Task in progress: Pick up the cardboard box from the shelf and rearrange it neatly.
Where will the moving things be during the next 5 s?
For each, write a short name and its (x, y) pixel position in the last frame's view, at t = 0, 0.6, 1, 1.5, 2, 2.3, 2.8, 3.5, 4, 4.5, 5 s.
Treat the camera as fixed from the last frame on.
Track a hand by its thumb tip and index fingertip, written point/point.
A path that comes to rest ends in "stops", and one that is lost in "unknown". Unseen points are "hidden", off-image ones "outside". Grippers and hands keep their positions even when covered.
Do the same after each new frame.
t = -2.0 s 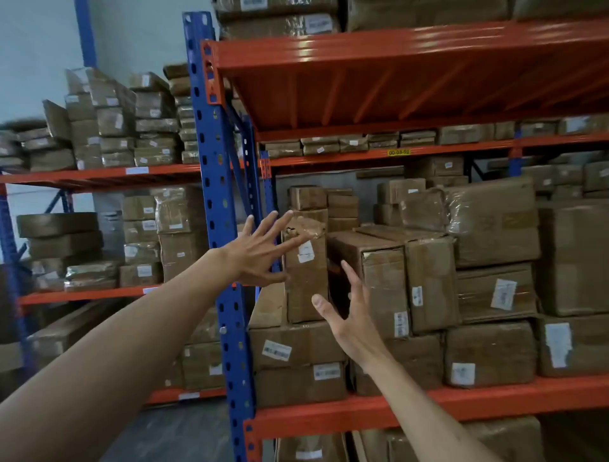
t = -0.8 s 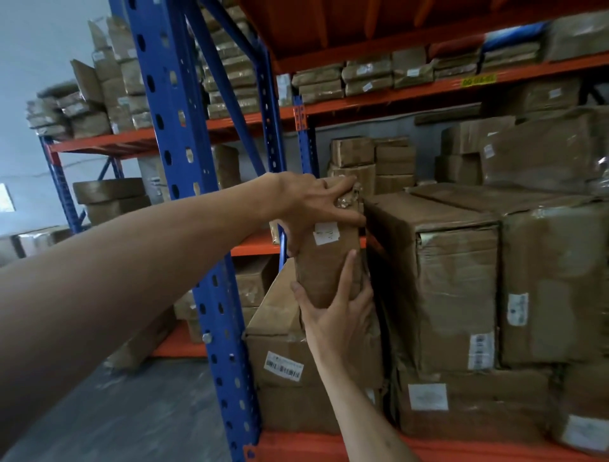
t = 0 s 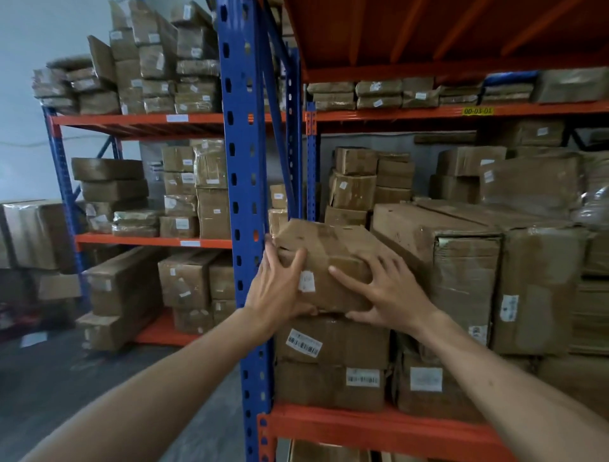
cardboard box with torn white label: (328, 265) (329, 267) (329, 268) (331, 286) stops
taped cardboard box with barcode label: (447, 276) (447, 276) (447, 276) (456, 293) (442, 287) (450, 300) (442, 268) (339, 215) (332, 232) stops
left hand: (317, 314)/(303, 250) (310, 309)/(299, 257) (334, 305)/(319, 240) (417, 282)/(505, 250) (403, 274)/(482, 253) (407, 278)/(497, 259) (386, 249)/(483, 229) (299, 243)/(331, 185) (310, 256)/(314, 214) (310, 258)/(315, 213) (338, 263)/(339, 212)
right hand: (348, 314)/(336, 259) (342, 316)/(324, 270) (378, 326)/(401, 273) (444, 336)/(506, 299) (429, 324)/(485, 293) (428, 340)/(493, 306) (419, 325)/(466, 274) (368, 259)/(359, 202) (357, 265)/(343, 224) (356, 262)/(342, 223) (423, 261)/(458, 211)

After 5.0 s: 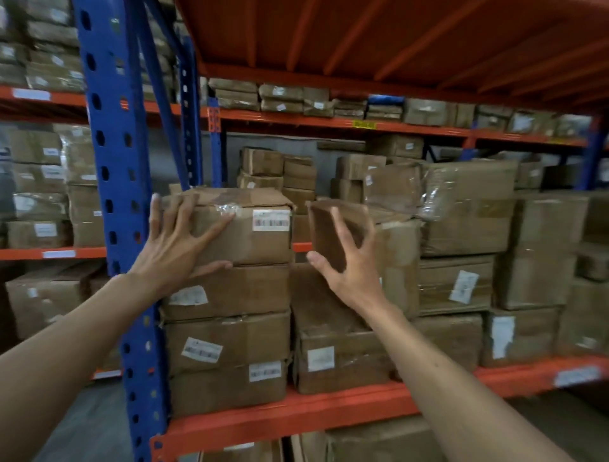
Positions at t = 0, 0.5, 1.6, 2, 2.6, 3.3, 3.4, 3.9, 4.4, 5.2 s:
taped cardboard box with barcode label: (233, 229) (220, 229) stops
cardboard box with small barcode sticker: (385, 259) (386, 269) (392, 259) (368, 314) (365, 309) (359, 294) (363, 293) (389, 299) stops
large cardboard box marked 4028: (459, 208) (459, 208) (459, 208) (459, 208) (459, 208) (459, 208) (459, 208) (459, 208) (461, 209) (498, 216)
left hand: (233, 261)/(234, 211) (371, 266)/(432, 226) (361, 277)/(396, 208) (364, 365)/(342, 286) (346, 338)/(328, 292) (334, 319)/(319, 279) (340, 315)/(321, 277) (444, 234)/(437, 180) (465, 202)/(439, 155) (527, 201)/(477, 161)
right hand: (311, 253)/(337, 208) (385, 289)/(423, 262) (383, 302)/(406, 250) (399, 362)/(379, 295) (389, 335)/(374, 307) (374, 318)/(359, 292) (387, 311)/(375, 280) (511, 243)/(536, 219) (487, 241)/(520, 210) (521, 263)/(575, 218)

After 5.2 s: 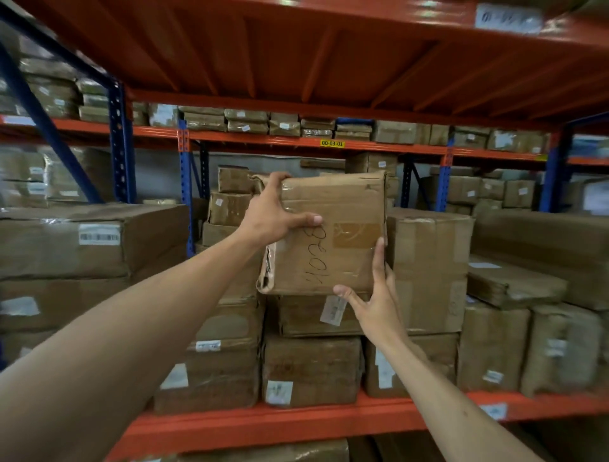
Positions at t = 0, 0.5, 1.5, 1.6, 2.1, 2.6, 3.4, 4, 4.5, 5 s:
large cardboard box marked 4028: (325, 234) (320, 247) (304, 232) (305, 231) (289, 173) (229, 216) (207, 240) (199, 239) stops
cardboard box with slanted white label: (319, 314) (319, 314) (319, 314) (319, 314) (319, 314) (319, 314) (319, 314) (319, 314) (319, 314) (328, 294)
left hand: (323, 219)/(292, 179) (359, 310)/(264, 274) (378, 253)/(294, 265) (378, 254)/(294, 262) (324, 241)/(275, 189) (213, 283)/(199, 221) (170, 296)/(164, 254) (226, 295)/(224, 270) (310, 315)/(306, 263) (315, 312)/(302, 271)
right hand: (335, 284)/(385, 238) (363, 261)/(342, 176) (348, 239)/(299, 186) (344, 238)/(300, 184) (351, 216)/(352, 151) (255, 270)/(277, 224) (215, 291)/(223, 244) (289, 313)/(281, 269) (360, 299)/(355, 262) (341, 302)/(349, 270)

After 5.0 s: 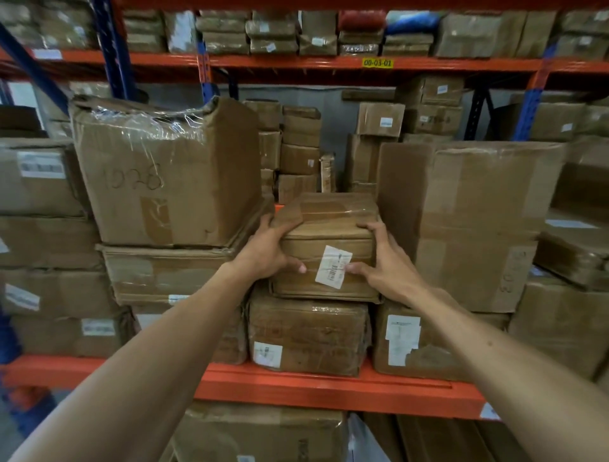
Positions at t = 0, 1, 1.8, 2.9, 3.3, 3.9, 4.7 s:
cardboard box with slanted white label: (324, 252) (308, 243) (286, 238) (299, 236) stops
cardboard box marked 3503: (471, 224) (471, 224) (471, 224) (471, 224) (471, 224) (468, 234) (509, 263)
left hand: (308, 272)/(299, 220) (296, 238)/(301, 167) (270, 235)/(289, 179) (330, 222)/(345, 150) (470, 223)/(498, 123) (481, 203)/(476, 154) (554, 228)/(539, 141)
right hand: (343, 264)/(358, 222) (325, 251)/(319, 194) (285, 293)/(315, 225) (431, 295)/(472, 245) (490, 269)/(554, 217) (494, 274)/(565, 216) (514, 372)/outside

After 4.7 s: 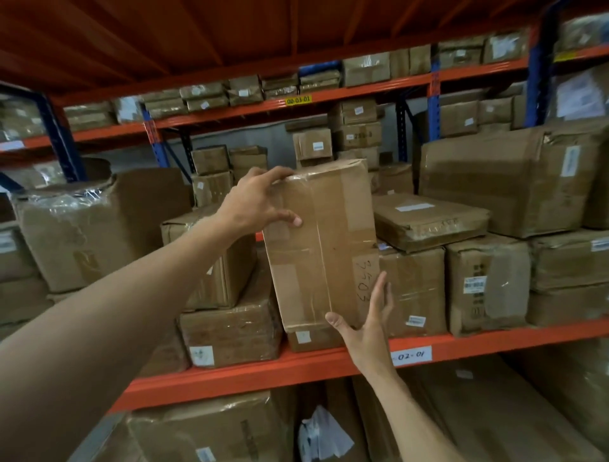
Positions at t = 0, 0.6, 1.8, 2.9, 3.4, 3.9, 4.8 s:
cardboard box marked 3503: (322, 246) (323, 247) (289, 263) (292, 249) (295, 246) (302, 250) (302, 250)
left hand: (302, 220)/(293, 171) (308, 219)/(307, 177) (262, 294)/(234, 226) (272, 280)/(255, 223) (269, 278)/(256, 222) (337, 275)/(313, 210) (422, 232)/(413, 220)
right hand: (325, 316)/(384, 273) (318, 323)/(369, 272) (352, 277)/(317, 230) (337, 270)/(308, 220) (332, 272)/(308, 223) (381, 237)/(374, 208) (470, 205)/(494, 200)

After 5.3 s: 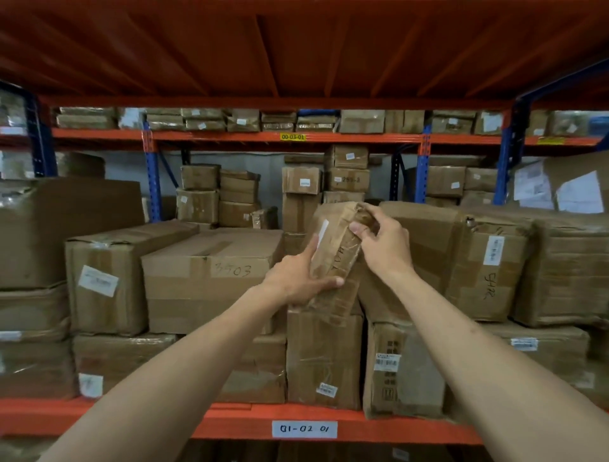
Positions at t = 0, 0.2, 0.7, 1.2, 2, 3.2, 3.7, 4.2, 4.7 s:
flat cardboard box: (335, 257) (329, 271) (315, 273) (298, 268) (225, 235) (227, 242) (219, 236) stops
left hand: (344, 280)/(316, 230) (320, 267)/(307, 176) (310, 275)/(337, 243) (286, 266)/(291, 251) (193, 244)/(193, 230) (176, 242)/(183, 228) (221, 263)/(217, 236) (399, 275)/(392, 235) (495, 255)/(493, 215)
right hand: (352, 224)/(356, 204) (324, 243)/(349, 206) (283, 294)/(324, 244) (281, 294)/(306, 269) (218, 258)/(224, 226) (194, 240)/(201, 226) (279, 277)/(283, 246) (458, 295)/(468, 266) (493, 280)/(520, 274)

